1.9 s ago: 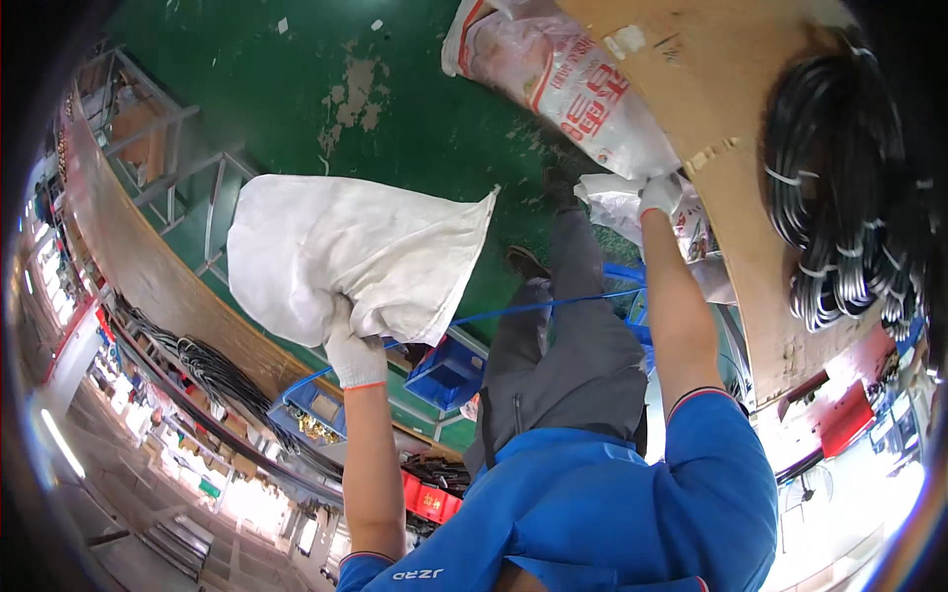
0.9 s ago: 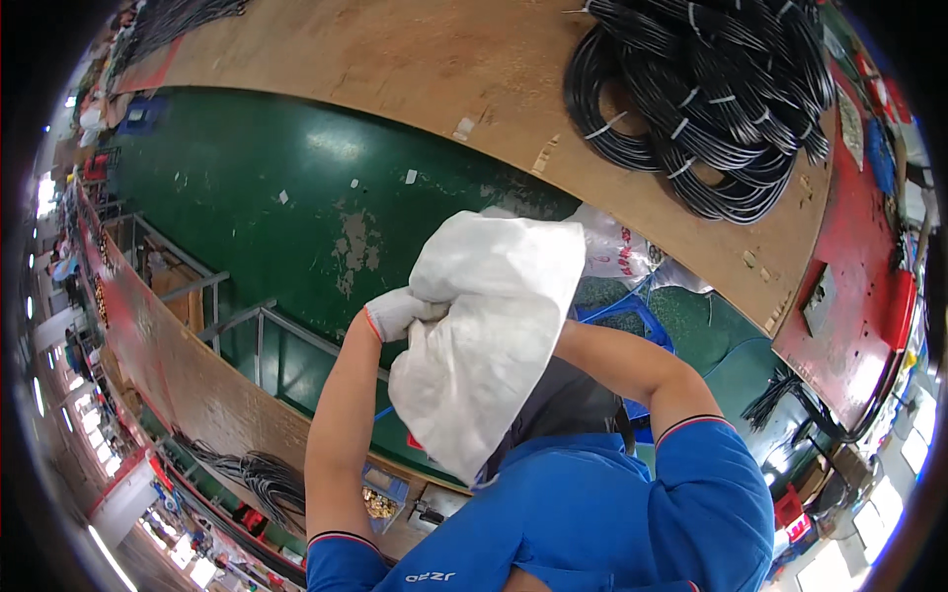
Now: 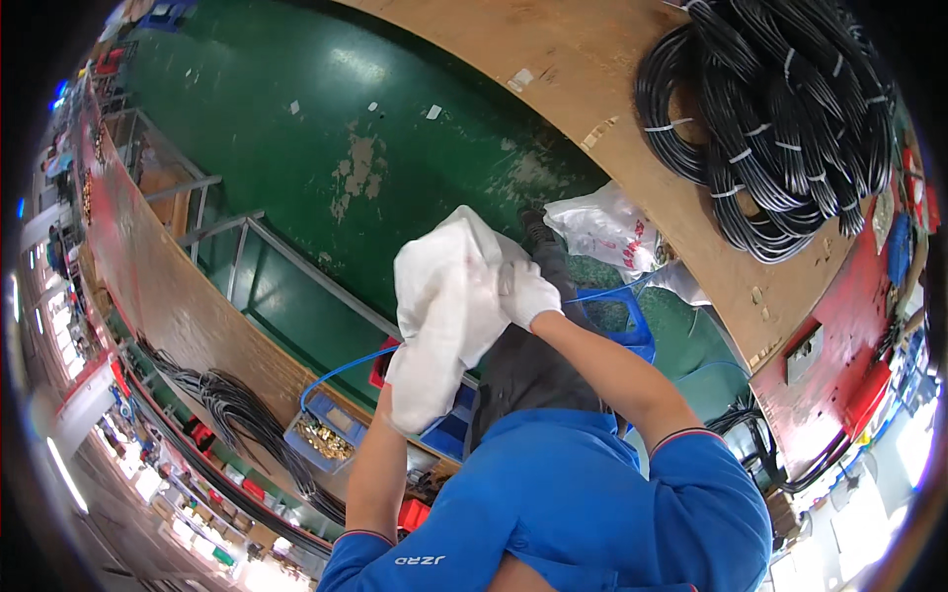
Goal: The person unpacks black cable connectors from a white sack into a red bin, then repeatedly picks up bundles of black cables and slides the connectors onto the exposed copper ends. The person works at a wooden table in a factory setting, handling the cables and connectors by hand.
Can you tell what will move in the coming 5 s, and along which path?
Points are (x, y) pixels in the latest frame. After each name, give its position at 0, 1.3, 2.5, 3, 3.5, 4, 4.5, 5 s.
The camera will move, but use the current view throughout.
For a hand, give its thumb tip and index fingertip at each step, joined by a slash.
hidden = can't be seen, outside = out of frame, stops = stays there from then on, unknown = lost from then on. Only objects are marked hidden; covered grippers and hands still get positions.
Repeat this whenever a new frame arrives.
plain white woven sack: (441, 318) (459, 362) (458, 338) hidden hidden hidden hidden hidden
white sack with red print: hidden (481, 236) (484, 229) (487, 250) (489, 262) (502, 247) (517, 134) (513, 166)
left hand: (426, 340)/(443, 334) (453, 327)/(461, 335) (449, 289)/(441, 286) (525, 253)/(506, 245) (530, 264)/(510, 251) (520, 209)/(507, 198) (554, 150)/(550, 139) (474, 418)/(481, 412)
right hand: (503, 291)/(517, 267) (505, 271)/(512, 277) (490, 293)/(489, 267) (517, 313)/(515, 305) (497, 337)/(496, 345) (554, 280)/(543, 290) (623, 162)/(626, 157) (512, 161)/(505, 138)

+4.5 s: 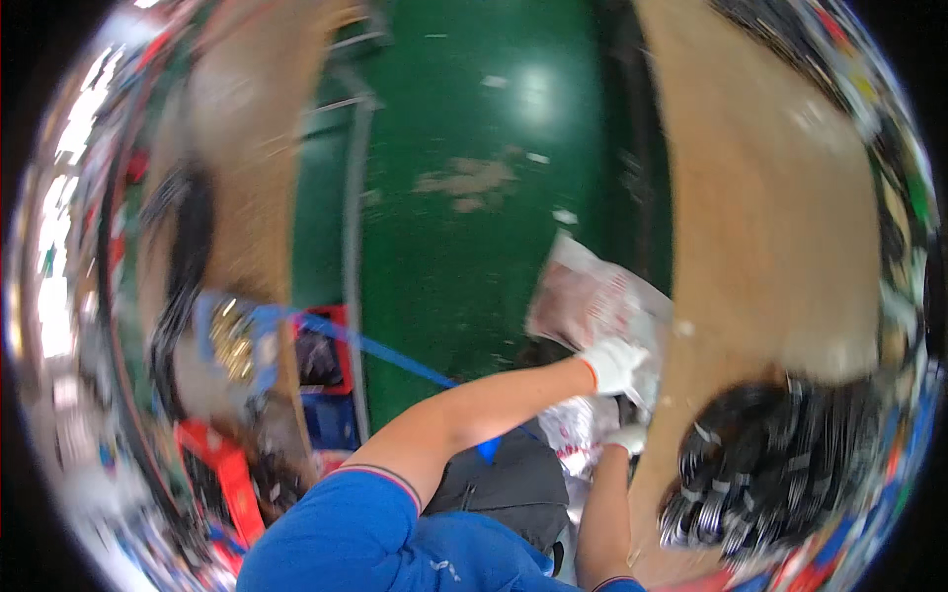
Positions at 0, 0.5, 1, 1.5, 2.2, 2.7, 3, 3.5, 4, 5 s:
white sack with red print: (595, 308) (580, 336) (398, 425) (398, 425) (398, 425) (398, 425) hidden hidden hidden hidden
red bin of black connectors: (216, 477) (216, 477) (216, 477) (216, 477) (216, 477) (216, 477) (216, 477) (216, 477) (225, 495) (210, 487)
handful of black connectors: hidden (283, 470) (283, 470) (282, 457) (256, 482) (256, 482) (256, 476) (259, 482) (262, 474) (262, 474)
left hand: (632, 375)/(635, 363) (381, 479)/(387, 477) (312, 499)/(287, 497) (313, 493)/(304, 488) (222, 526)/(219, 533) (294, 529)/(290, 535) (302, 524)/(297, 527) (298, 516)/(288, 525) (257, 552)/(259, 535) (223, 533)/(223, 524)
right hand: (641, 406)/(644, 401) (590, 339)/(603, 319) (313, 466)/(302, 445) (316, 477)/(298, 468) (198, 486)/(186, 472) (208, 446)/(201, 435) (281, 449)/(266, 434) (275, 460)/(263, 451) (199, 433)/(210, 426) (160, 427)/(173, 411)

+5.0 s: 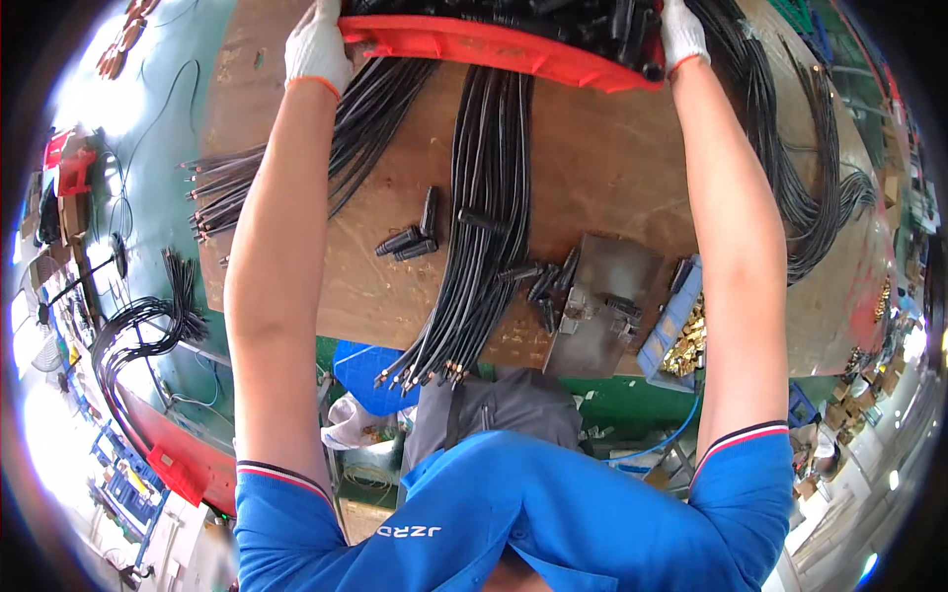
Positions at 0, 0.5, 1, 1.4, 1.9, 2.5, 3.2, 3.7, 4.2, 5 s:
red bin of black connectors: (501, 30) (592, 96) stops
bundle of black copper-tipped cables: (493, 244) (493, 244) (495, 278) (492, 271) (492, 273) (486, 262) (485, 264) (499, 257) (508, 256) (514, 258)
handful of black connectors: (548, 286) (548, 286) (538, 271) (539, 279) (575, 265) (535, 283) (522, 276) (488, 228) (477, 207) (484, 210)
left hand: outside (315, 116)/(305, 110) (452, 341)/(448, 324) (480, 344)/(478, 328) (495, 353)/(493, 339) (497, 355)/(492, 342) (495, 342)/(482, 319) (498, 316)/(479, 292) (504, 328)/(478, 307) (502, 329)/(486, 307)
right hand: outside/(655, 3) (711, 98)/(697, 100) (559, 271)/(539, 262) (563, 273)/(552, 265) (586, 270)/(573, 251) (546, 303)/(549, 299) (537, 264)/(520, 249) (510, 224)/(482, 205) (499, 210)/(475, 186) (509, 187)/(468, 183)

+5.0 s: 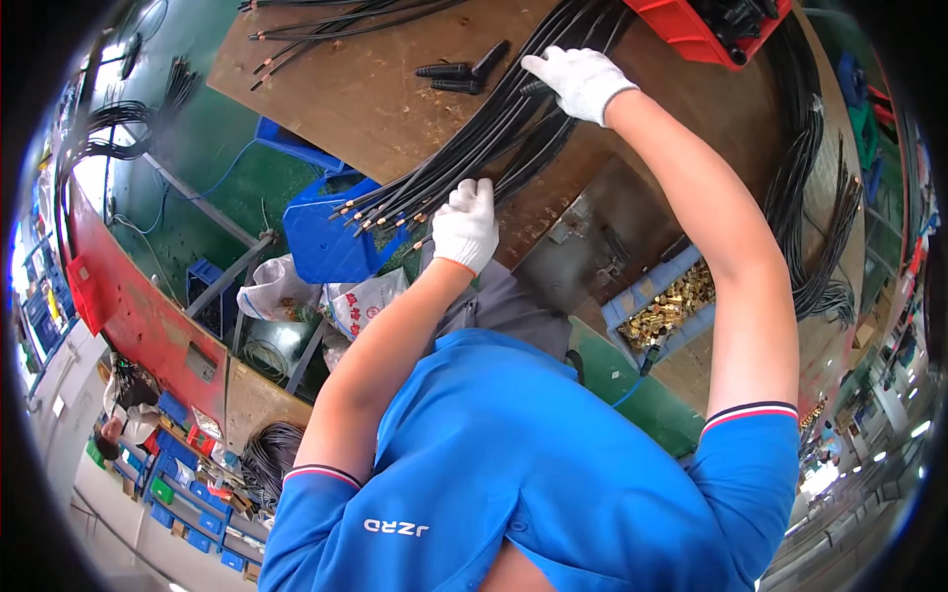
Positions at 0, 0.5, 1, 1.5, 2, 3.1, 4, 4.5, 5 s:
bundle of black copper-tipped cables: (533, 152) (546, 143) (546, 132) (532, 145) (531, 180) (534, 182) (538, 157) (537, 175) (537, 177)
handful of black connectors: (536, 89) (564, 87) (574, 98) (599, 182) (516, 316) (499, 312) (554, 201) (531, 295) (520, 321)
left hand: (488, 216)/(484, 185) (507, 188)/(497, 153) (511, 194)/(497, 185) (514, 199)/(506, 198) (539, 209)/(534, 216) (545, 213)/(539, 215) (523, 200)/(525, 200) (539, 207)/(535, 206) (542, 209)/(539, 204)
right hand: (564, 87)/(529, 66) (589, 92)/(561, 63) (584, 115)/(577, 85) (572, 194)/(594, 175) (496, 325)/(514, 297) (480, 325)/(501, 302) (532, 191)/(548, 185) (507, 308)/(525, 280) (501, 326)/(514, 300)

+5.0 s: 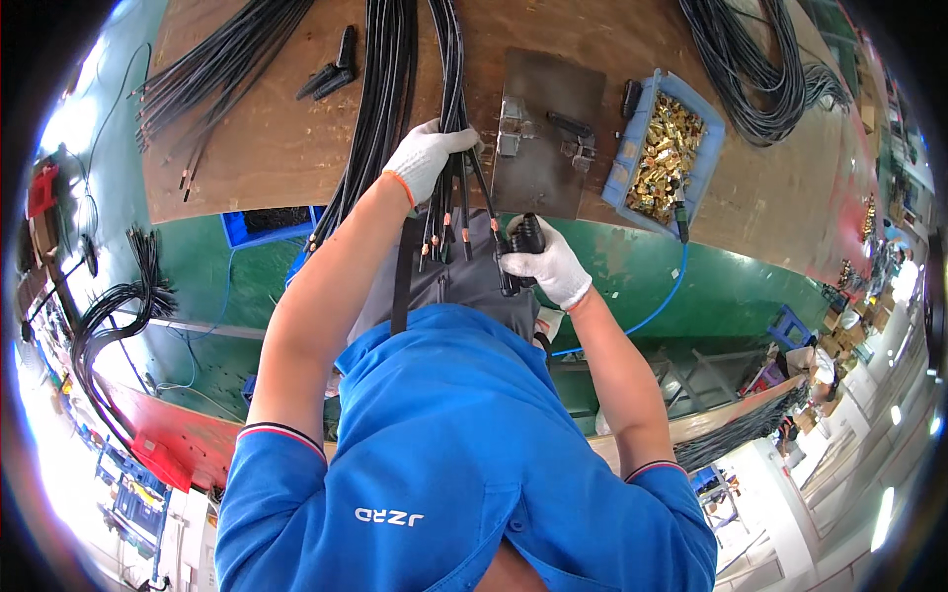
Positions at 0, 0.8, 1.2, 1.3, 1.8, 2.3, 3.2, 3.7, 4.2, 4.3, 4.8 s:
bundle of black copper-tipped cables: (453, 111) (434, 92) (447, 100) (452, 103) (456, 106) (441, 91) (449, 101) (453, 101) (445, 93) (442, 90) (453, 87)
handful of black connectors: (521, 249) (488, 92) (514, 217) (518, 235) (521, 264) (493, 115) (507, 234) (505, 243) (489, 140) (486, 100) (530, 167)
left hand: (476, 135)/(474, 134) (435, 135)/(438, 138) (470, 135)/(468, 141) (476, 134)/(473, 138) (482, 130)/(479, 134) (446, 130)/(448, 138) (471, 135)/(466, 139) (479, 134)/(474, 137) (453, 127)/(456, 138) (437, 125)/(447, 136) (466, 132)/(465, 139)
right hand: (503, 263)/(505, 234) (462, 90)/(475, 89) (495, 232)/(497, 212) (499, 250)/(499, 230) (502, 276)/(502, 257) (470, 120)/(482, 117) (489, 248)/(487, 228) (486, 253)/(484, 243) (463, 147)/(468, 148) (463, 108)/(470, 110) (521, 144)/(510, 149)

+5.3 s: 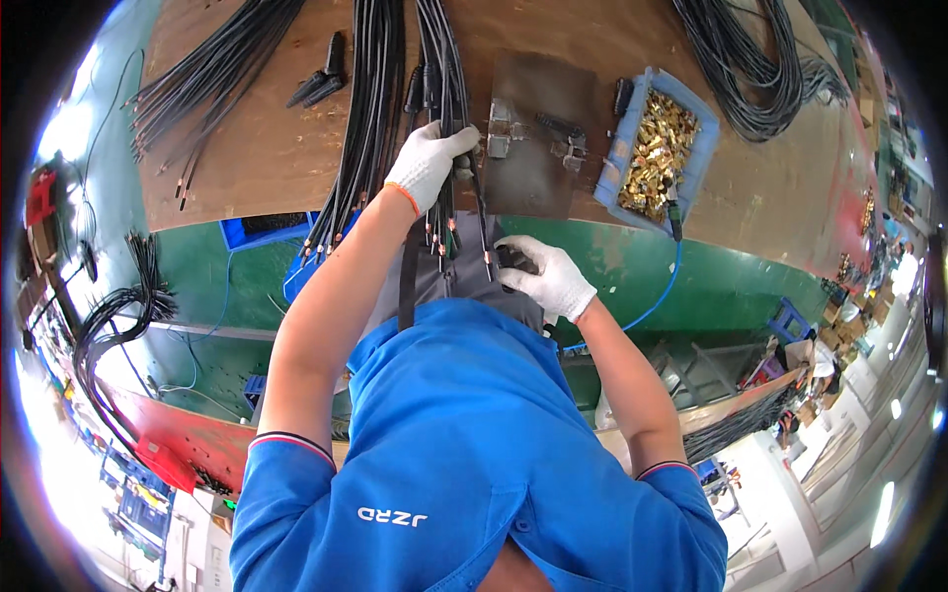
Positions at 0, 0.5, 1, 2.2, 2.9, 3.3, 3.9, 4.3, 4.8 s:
handful of black connectors: (514, 262) (514, 285) (473, 107) (498, 256) hidden hidden hidden hidden hidden
black ribbed connector: (622, 96) (622, 96) (622, 96) (622, 96) (622, 96) (622, 96) (607, 91) (540, 116) (542, 271)
left hand: (478, 131)/(474, 136) (482, 131)/(479, 136) (438, 134)/(442, 146) (464, 138)/(466, 145) (445, 134)/(443, 150) (412, 140)/(418, 155) (421, 142)/(432, 152) (453, 146)/(455, 164) (488, 132)/(496, 145)
right hand: (504, 278)/(500, 246) (502, 292)/(500, 263) (458, 107)/(474, 93) (493, 274)/(494, 247) (463, 168)/(465, 160) (528, 66)/(542, 54) (610, 93)/(621, 81) (567, 129)/(574, 119) (554, 285)/(567, 283)

